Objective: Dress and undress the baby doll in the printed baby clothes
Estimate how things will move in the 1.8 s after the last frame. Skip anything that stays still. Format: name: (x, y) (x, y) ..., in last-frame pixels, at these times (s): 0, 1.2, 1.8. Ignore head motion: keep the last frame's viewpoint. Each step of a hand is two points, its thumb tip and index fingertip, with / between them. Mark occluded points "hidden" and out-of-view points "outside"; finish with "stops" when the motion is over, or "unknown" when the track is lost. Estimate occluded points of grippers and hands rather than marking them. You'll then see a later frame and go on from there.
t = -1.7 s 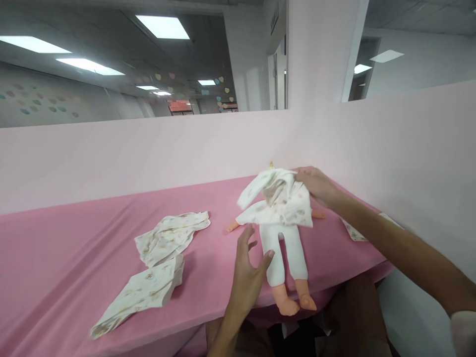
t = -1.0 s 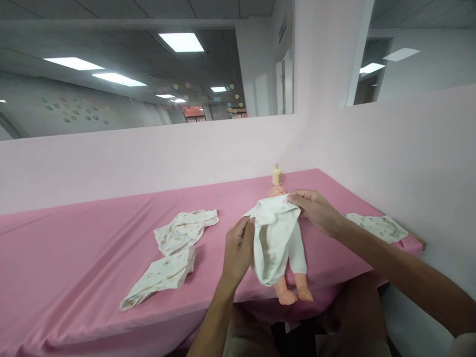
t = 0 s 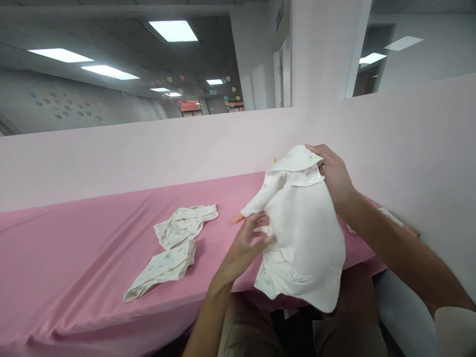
white printed baby shirt: (301, 228) (284, 274) (280, 247)
left hand: (273, 240)/(268, 220) (283, 249)/(294, 248) (247, 232)/(246, 232)
right hand: (304, 143)/(298, 166) (294, 257)/(289, 254) (317, 221)/(323, 227)

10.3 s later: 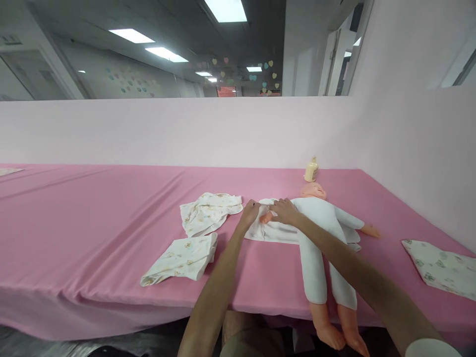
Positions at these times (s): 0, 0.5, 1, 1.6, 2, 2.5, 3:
white printed baby shirt: (277, 228) (277, 225) (282, 231) (285, 214) (289, 210) stops
left hand: (258, 205)/(256, 208) (260, 200)/(253, 200) (287, 215)/(284, 212) (305, 230)/(306, 220) (309, 234)/(311, 225) (326, 212)/(331, 208) (349, 222)/(352, 214)
right hand: (272, 217)/(271, 211) (271, 208)/(274, 203) (284, 207)/(282, 202) (299, 192)/(296, 192) (303, 193)/(301, 192) (376, 219)/(375, 217) (386, 225)/(375, 221)

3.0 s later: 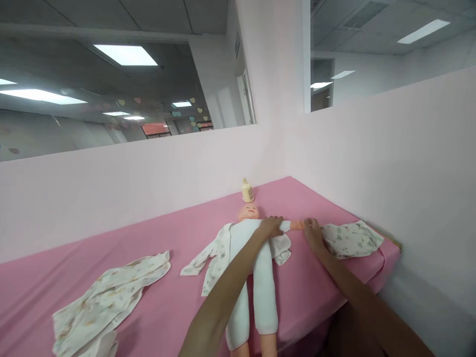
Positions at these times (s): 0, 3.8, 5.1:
white printed baby shirt: (219, 253) (255, 246) (252, 254)
baby doll with white body: (250, 253) (247, 263) (247, 263)
left hand: (281, 234)/(283, 225) (224, 262)/(224, 263) (243, 243)/(243, 246)
right hand: (306, 224)/(301, 222) (267, 241)/(271, 250) (248, 229)/(245, 232)

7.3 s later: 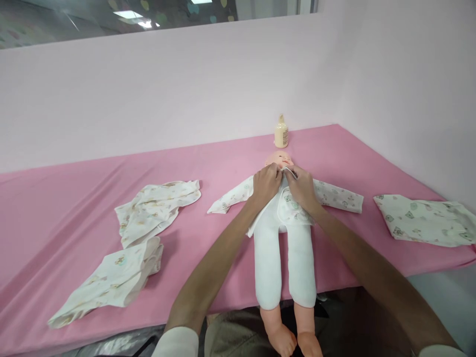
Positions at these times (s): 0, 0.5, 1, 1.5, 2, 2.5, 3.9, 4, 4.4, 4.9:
left hand: (279, 171)/(279, 174) (278, 171)/(278, 176) (276, 172)/(277, 177) (277, 172)/(278, 177) (278, 174)/(278, 171) (269, 181)/(272, 186) (273, 181)/(272, 187) (274, 182)/(273, 185) (275, 184)/(273, 190) (274, 189)/(275, 189)
right hand: (287, 170)/(280, 173) (283, 172)/(275, 174) (280, 174)/(273, 181) (283, 178)/(276, 171) (282, 179)/(274, 172) (278, 186)/(281, 189) (288, 177)/(283, 181) (288, 177)/(283, 181) (285, 178)/(281, 182) (285, 180)/(276, 180)

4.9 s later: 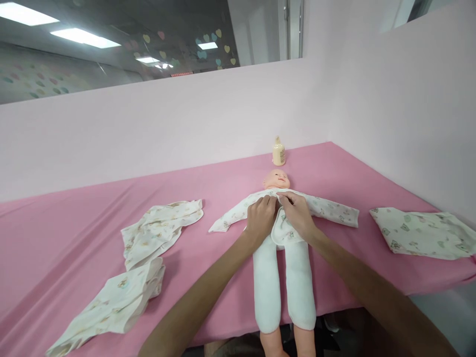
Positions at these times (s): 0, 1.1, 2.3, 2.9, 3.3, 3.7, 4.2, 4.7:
white printed baby shirt: (281, 213) (277, 215) (277, 209) (271, 207) stops
left hand: (272, 206)/(274, 206) (270, 200)/(265, 209) (267, 208)/(268, 205) (258, 214)/(257, 218) (266, 221)/(266, 223) (270, 225)/(271, 224) (270, 225)/(271, 226) (271, 226)/(271, 229)
right hand: (281, 197)/(273, 197) (279, 209)/(267, 206) (275, 213)/(273, 202) (285, 220)/(279, 220) (298, 223)/(291, 215) (291, 227)/(286, 224) (299, 224)/(284, 213) (291, 219)/(294, 227)

